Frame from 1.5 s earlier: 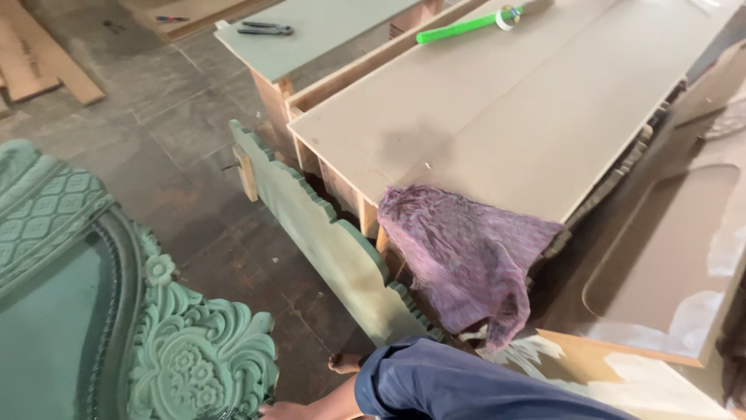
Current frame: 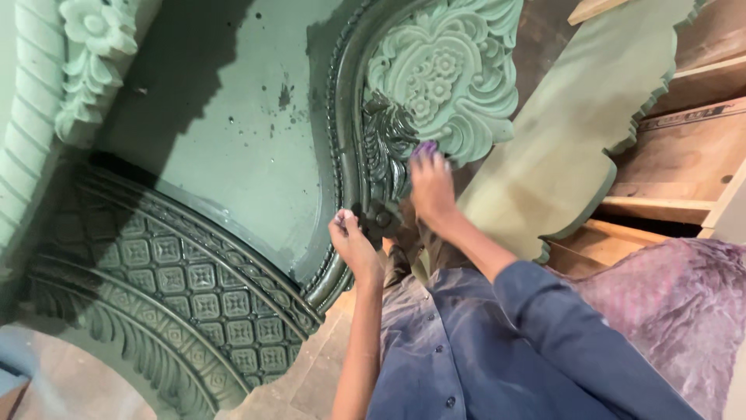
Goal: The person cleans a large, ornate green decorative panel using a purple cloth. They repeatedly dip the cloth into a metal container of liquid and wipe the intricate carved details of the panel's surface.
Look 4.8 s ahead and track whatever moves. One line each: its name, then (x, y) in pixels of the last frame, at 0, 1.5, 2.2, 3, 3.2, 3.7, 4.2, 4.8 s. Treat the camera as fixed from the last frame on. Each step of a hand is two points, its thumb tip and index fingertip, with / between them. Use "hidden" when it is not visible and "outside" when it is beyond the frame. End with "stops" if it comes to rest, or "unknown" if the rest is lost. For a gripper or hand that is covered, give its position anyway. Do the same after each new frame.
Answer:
small purple cloth: (424, 152) (392, 163) (362, 111) (381, 126) (382, 125) (387, 131) (389, 148) (441, 138)
left hand: (345, 217)/(347, 214) (341, 213)/(338, 209) (341, 214)/(337, 211) stops
right hand: (416, 194)/(412, 165) (397, 169)/(390, 158) (377, 121)/(363, 111) (386, 140)/(372, 124) (389, 133)/(377, 120) (398, 140)/(381, 126) (399, 153)/(382, 138) (453, 154)/(437, 134)

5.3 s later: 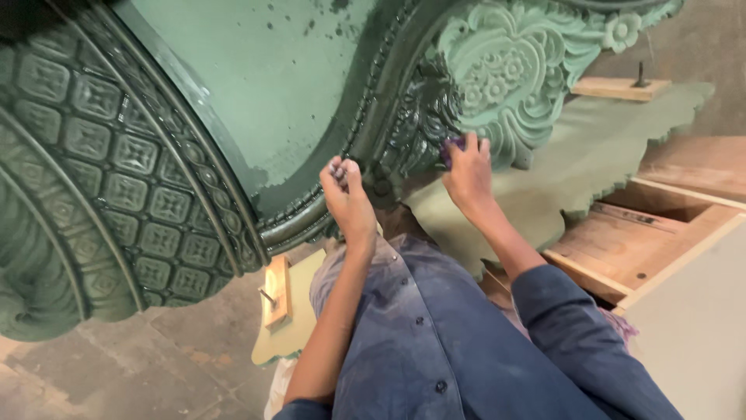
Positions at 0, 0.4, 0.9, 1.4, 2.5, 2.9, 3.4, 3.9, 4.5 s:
small purple cloth: (452, 150) (450, 154) (457, 169) (443, 164) (424, 173) (432, 147) (418, 192) (424, 154) (399, 191)
left hand: (349, 165)/(341, 158) (350, 165)/(341, 157) (352, 166)/(340, 157) (357, 158)/(344, 148) (358, 160)/(345, 150) (358, 161)/(345, 152) (362, 159)/(351, 150) (367, 159)/(361, 151) (368, 157)/(371, 151)
right hand: (453, 173)/(448, 150) (455, 173)/(447, 152) (459, 179)/(452, 160) (447, 168)/(437, 148) (430, 179)/(421, 155) (436, 173)/(423, 151) (422, 209)/(412, 185) (423, 169)/(422, 146) (412, 196)/(400, 175)

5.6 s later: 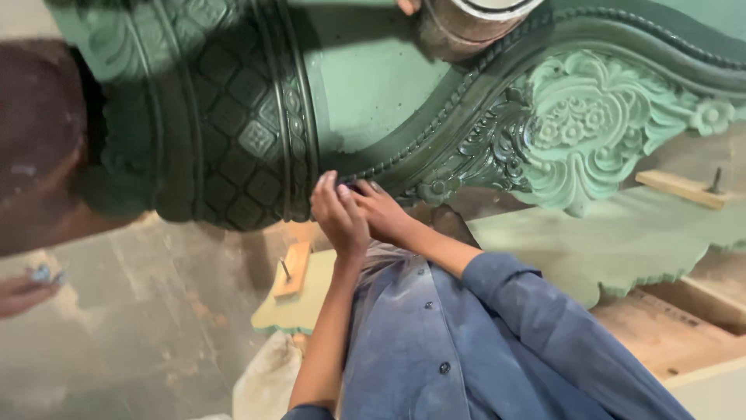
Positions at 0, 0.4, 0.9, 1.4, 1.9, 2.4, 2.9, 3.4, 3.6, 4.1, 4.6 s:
small purple cloth: (441, 100) (467, 56) (437, 109) (433, 124) (438, 125) (452, 131) (426, 131) (449, 116) (427, 128) (417, 144) (410, 144)
left hand: (343, 186)/(334, 171) (350, 187)/(337, 175) (350, 183)/(335, 173) (354, 177)/(340, 165) (395, 136)/(385, 122) (407, 124)/(401, 105) (400, 128)/(391, 110) (395, 126)/(387, 108) (389, 123)/(380, 106) (381, 124)/(373, 107) (374, 121)/(366, 104)
right hand: (363, 213)/(349, 199) (462, 95)/(453, 73) (444, 131)/(432, 110) (434, 139)/(431, 113) (450, 139)/(445, 104) (468, 147)/(465, 127) (442, 152)/(433, 132) (459, 138)/(450, 111) (442, 147)/(425, 124) (434, 160)/(420, 131) (430, 159)/(415, 130)

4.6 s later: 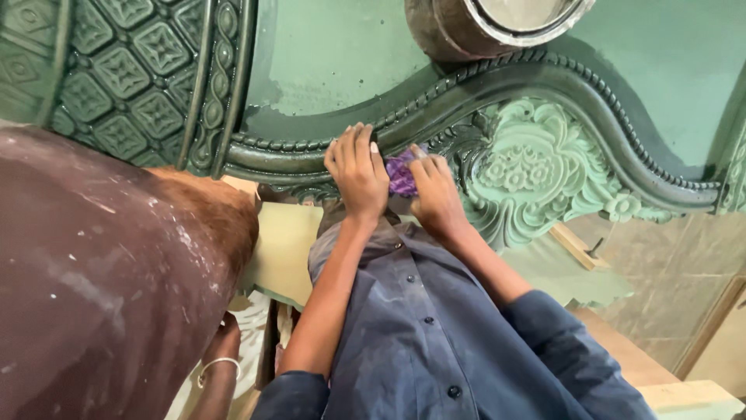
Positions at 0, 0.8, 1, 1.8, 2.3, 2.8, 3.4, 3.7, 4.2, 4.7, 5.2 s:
small purple cloth: (403, 173) (417, 172) (416, 172) (413, 153) (454, 134) (444, 146) (463, 129) (462, 135) (497, 140) (586, 48) (624, 16)
left hand: (372, 143)/(367, 125) (375, 141)/(369, 120) (374, 140)/(368, 120) (375, 139)/(369, 118) (381, 141)/(376, 122) (386, 145)/(382, 125) (387, 146)/(383, 126) (387, 143)/(383, 122) (408, 132)/(400, 108) (583, 63)/(566, 31) (628, 15)/outside
right hand: (421, 191)/(411, 160) (428, 189)/(425, 157) (433, 191)/(432, 161) (428, 179)/(426, 141) (455, 158)/(456, 129) (448, 165)/(451, 137) (466, 156)/(469, 132) (466, 155)/(468, 134) (496, 145)/(493, 124) (640, 29)/outside (673, 4)/(661, 8)

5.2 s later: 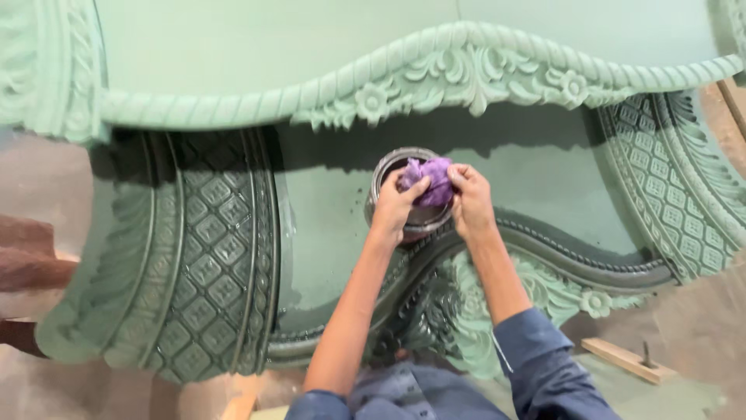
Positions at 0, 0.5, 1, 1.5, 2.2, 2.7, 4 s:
small purple cloth: (428, 181) (446, 182) (454, 176) (452, 171) (467, 175) (474, 175) (465, 164)
open metal can: (408, 196) (408, 196) (408, 196) (408, 196) (408, 196) (408, 196) (432, 200)
left hand: (425, 182)/(416, 170) (428, 173)/(410, 161) (456, 170)/(448, 164) (448, 160)/(441, 158) (454, 168)/(455, 163) (471, 182)/(457, 166) (382, 180)/(403, 183)
right hand: (450, 171)/(447, 173) (452, 179)/(453, 169) (465, 176)/(465, 162) (484, 170)/(480, 161) (490, 178)/(486, 163) (497, 172)/(490, 157) (464, 180)/(457, 154)

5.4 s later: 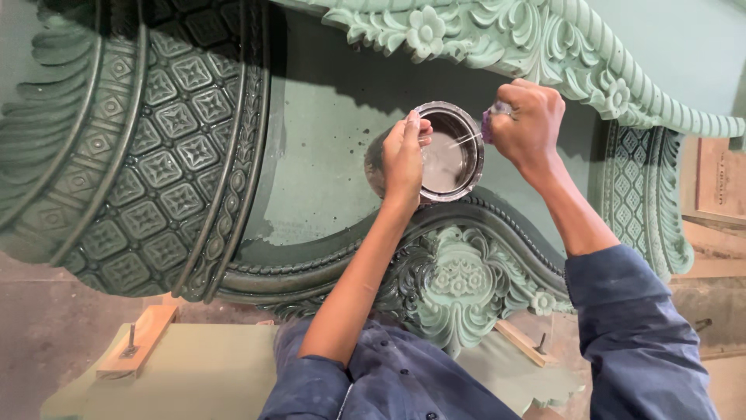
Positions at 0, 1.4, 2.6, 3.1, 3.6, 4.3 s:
small purple cloth: (494, 119) (517, 177) (477, 196) (435, 186) (430, 184) (420, 190)
open metal can: (429, 154) (425, 163) (438, 105) stops
left hand: (411, 116)/(429, 126) (438, 128)/(443, 145) (480, 193)/(466, 181) (388, 174)/(395, 176) (356, 186)/(366, 183) (382, 182)/(388, 187)
right hand: (502, 113)/(510, 108) (517, 182)/(514, 169) (478, 221)/(489, 170) (430, 189)/(445, 172) (429, 200)/(426, 180) (419, 215)/(413, 197)

